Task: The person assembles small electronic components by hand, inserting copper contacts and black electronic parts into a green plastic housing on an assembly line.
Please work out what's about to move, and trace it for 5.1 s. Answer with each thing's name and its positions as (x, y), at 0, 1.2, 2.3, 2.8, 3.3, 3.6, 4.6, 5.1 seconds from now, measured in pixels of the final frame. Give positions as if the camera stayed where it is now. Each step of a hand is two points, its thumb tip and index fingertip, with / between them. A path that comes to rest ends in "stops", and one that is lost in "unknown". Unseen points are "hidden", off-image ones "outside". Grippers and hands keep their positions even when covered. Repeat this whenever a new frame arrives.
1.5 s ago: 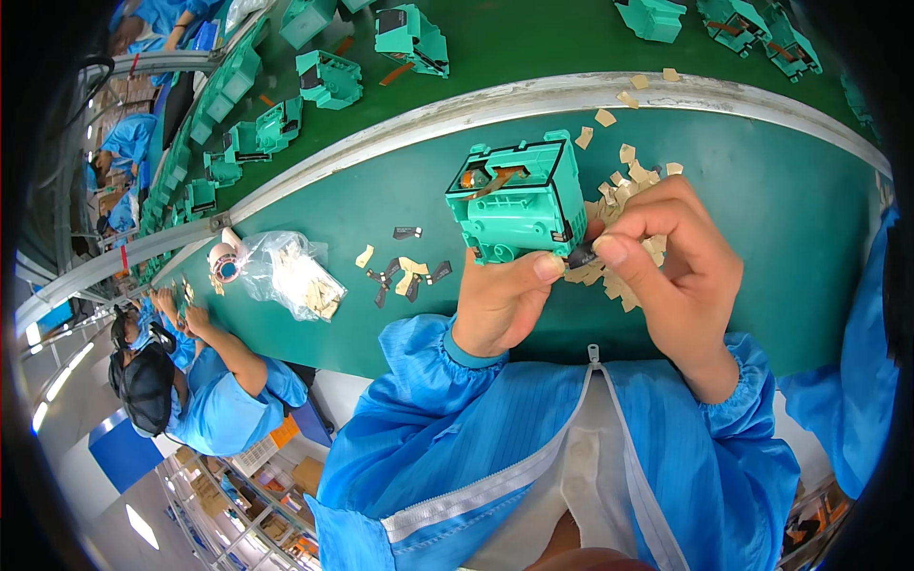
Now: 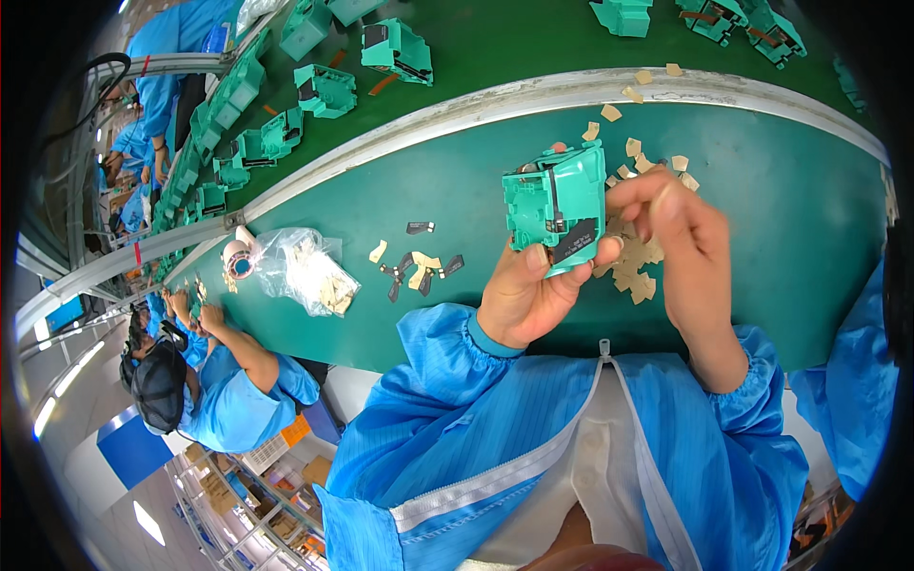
green plastic housing: (554, 207) (362, 88) stops
black adhesive antenna strip: hidden (452, 265) (495, 254) (559, 265) (589, 265) (592, 262) (599, 263) (608, 281)
left hand: (528, 249)/(576, 193) (449, 267)/(439, 252) (480, 261)/(468, 253) (540, 277)/(546, 257) (569, 279)/(570, 259) (573, 270)/(572, 253) (586, 276)/(591, 263) (575, 254)/(583, 259)
right hand: (613, 203)/(626, 206) (629, 210)/(619, 200) (573, 261)/(565, 252) (571, 272)/(571, 265) (590, 270)/(594, 253) (599, 290)/(602, 283) (624, 284)/(611, 261) (633, 278)/(628, 271)

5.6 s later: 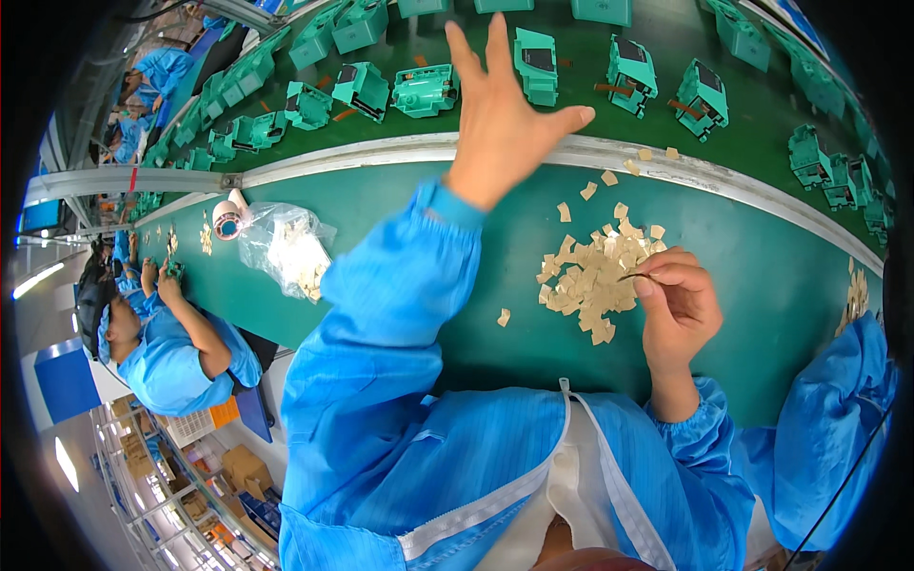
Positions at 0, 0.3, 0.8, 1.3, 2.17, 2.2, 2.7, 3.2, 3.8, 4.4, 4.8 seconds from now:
green plastic housing: (536, 66) (513, 66) (545, 246) (544, 262) (542, 269) (541, 269) (535, 265) (545, 269) (540, 268) (535, 270) (530, 277)
black adhesive antenna strip: (636, 276) (626, 270) (645, 296) (636, 292) (630, 286) (630, 285) (602, 292) (570, 305) (563, 305) (560, 309) (548, 317)
left hand: (582, 118)/(510, 24) (541, 94)/(499, 29) (531, 302)/(520, 176) (557, 337)/(489, 202) (564, 339)/(498, 220) (563, 339)/(498, 219) (523, 333)/(495, 189) (510, 329)/(517, 202) (507, 328)/(512, 204) (506, 335)/(505, 204) (488, 355)/(501, 211)
right hand: (635, 282)/(652, 275) (628, 278)/(645, 271) (645, 298)/(669, 283) (615, 305)/(636, 282) (608, 294)/(626, 272) (608, 295)/(626, 272) (609, 292)/(605, 281) (591, 308)/(591, 293) (581, 305)/(584, 294) (574, 315)/(584, 290) (606, 294)/(587, 283)

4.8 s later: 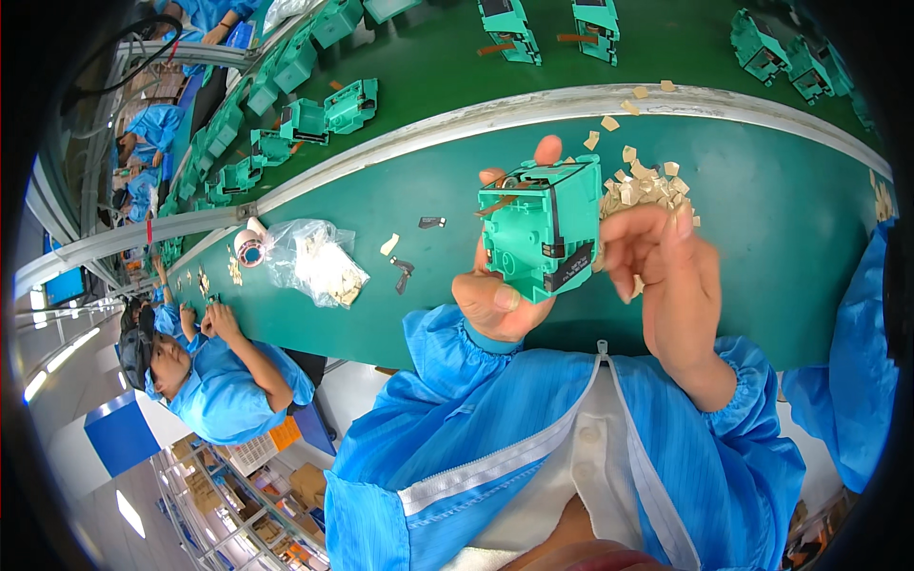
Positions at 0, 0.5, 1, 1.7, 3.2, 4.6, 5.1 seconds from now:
green plastic housing: (541, 227) (441, 120) (347, 107) stops
black adhesive antenna strip: (431, 221) (431, 221) (431, 221) (418, 323) (575, 244) (593, 256) (594, 257)
left hand: (516, 317)/(502, 170) (451, 170)/(397, 115) (390, 155)/(368, 141) (424, 308)/(421, 307) (554, 253)/(563, 239) (571, 263)/(580, 246) (567, 264)/(581, 245)
right hand: (625, 234)/(604, 227) (668, 181)/(617, 182) (649, 189)/(618, 198) (598, 230)/(586, 231) (593, 252)/(590, 232) (600, 259)/(602, 252) (598, 263)/(604, 254)

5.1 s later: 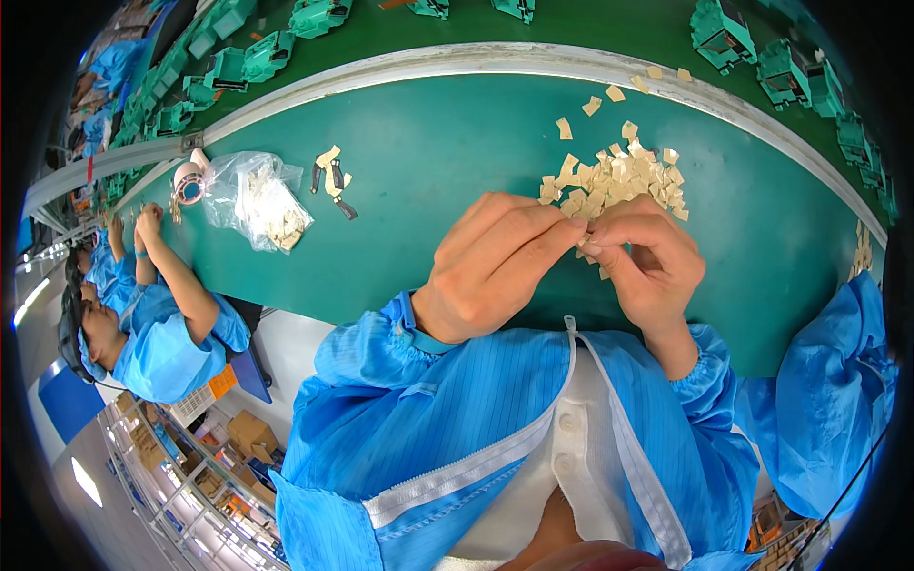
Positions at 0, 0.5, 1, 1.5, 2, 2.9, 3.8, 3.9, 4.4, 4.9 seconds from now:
green plastic housing: (721, 36) (721, 36) (721, 36) (721, 36) (721, 36) (721, 36) (721, 36) (721, 36) (627, 21) (538, 135)
black adhesive antenna strip: (586, 236) (586, 234) (583, 235) (585, 234) (585, 234) (585, 236) (626, 251) (641, 208) outside (731, 63)
left hand: (548, 236)/(571, 219) (547, 235)/(570, 218) (548, 236)/(567, 220) (544, 241)/(567, 220) (543, 240)/(566, 219) (565, 242)/(578, 221) (551, 214)/(558, 216) (553, 206)/(553, 206) (562, 230)/(560, 184) (535, 167)/(568, 137)
right hand: (584, 241)/(593, 233) (586, 242)/(593, 237) (594, 246)/(590, 237) (588, 246)/(591, 231) (589, 244)/(591, 233) (596, 248)/(598, 232) (636, 246)/(643, 233) (679, 221)/(702, 203) (664, 4)/outside (730, 86)/(744, 55)

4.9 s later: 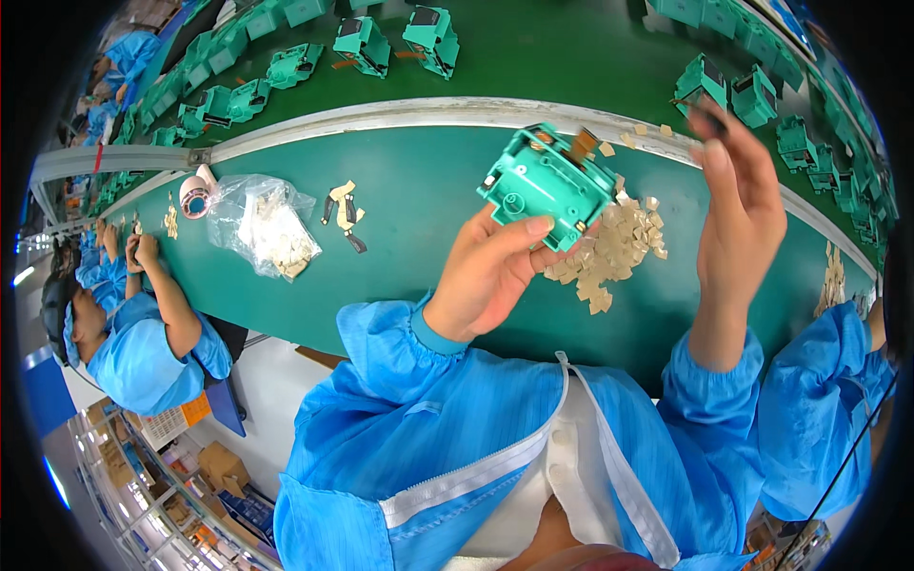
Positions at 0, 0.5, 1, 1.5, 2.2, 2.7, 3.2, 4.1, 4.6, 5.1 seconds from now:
green plastic housing: (550, 186) (531, 196) (532, 201) stops
black adhesive antenna strip: (708, 121) (618, 247) (613, 245) (618, 249) (617, 250) (618, 256) (615, 253) stops
left hand: (545, 212)/(569, 187) (561, 279)/(545, 219) (564, 300)/(547, 230) (564, 287)/(550, 228) (561, 302)/(546, 237) (562, 302)/(547, 238) (566, 307)/(548, 239) (566, 307)/(552, 244) (568, 307)/(551, 241) (564, 299)/(545, 237)
right hand: (706, 142)/(719, 113) (603, 249)/(617, 238) (592, 248)/(608, 239) (596, 257)/(615, 245) (593, 254)/(611, 245) (593, 260)/(615, 251) (593, 258)/(612, 247) (592, 259)/(612, 248) (591, 260)/(613, 251) (588, 257)/(609, 243)

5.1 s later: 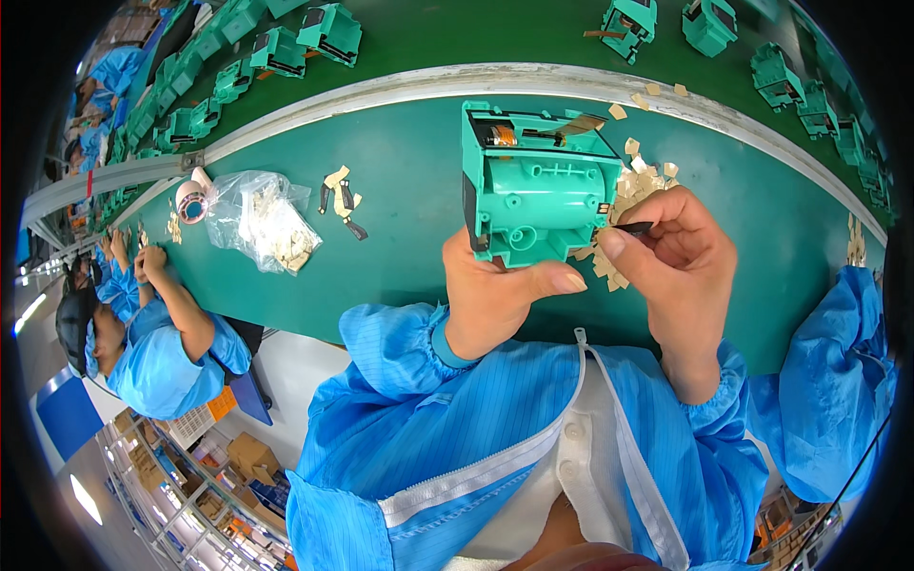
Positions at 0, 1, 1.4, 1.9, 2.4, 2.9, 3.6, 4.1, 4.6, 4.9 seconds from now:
green plastic housing: (538, 183) (553, 185) (558, 186) (551, 183) (543, 178) (552, 186) (497, 127) (410, 8) stops
black adhesive antenna strip: (633, 227) (590, 222) (590, 223) (590, 223) (568, 222) (571, 230) hidden hidden hidden hidden
right hand: (605, 235)/(627, 219) (602, 232)/(610, 220) (600, 235)/(610, 221) (599, 234)/(612, 218) (622, 218)/(628, 179) (602, 202)/(596, 218) (658, 174)/(617, 169) (663, 188)/(637, 181) (638, 193)/(621, 194) (628, 183)/(613, 187)

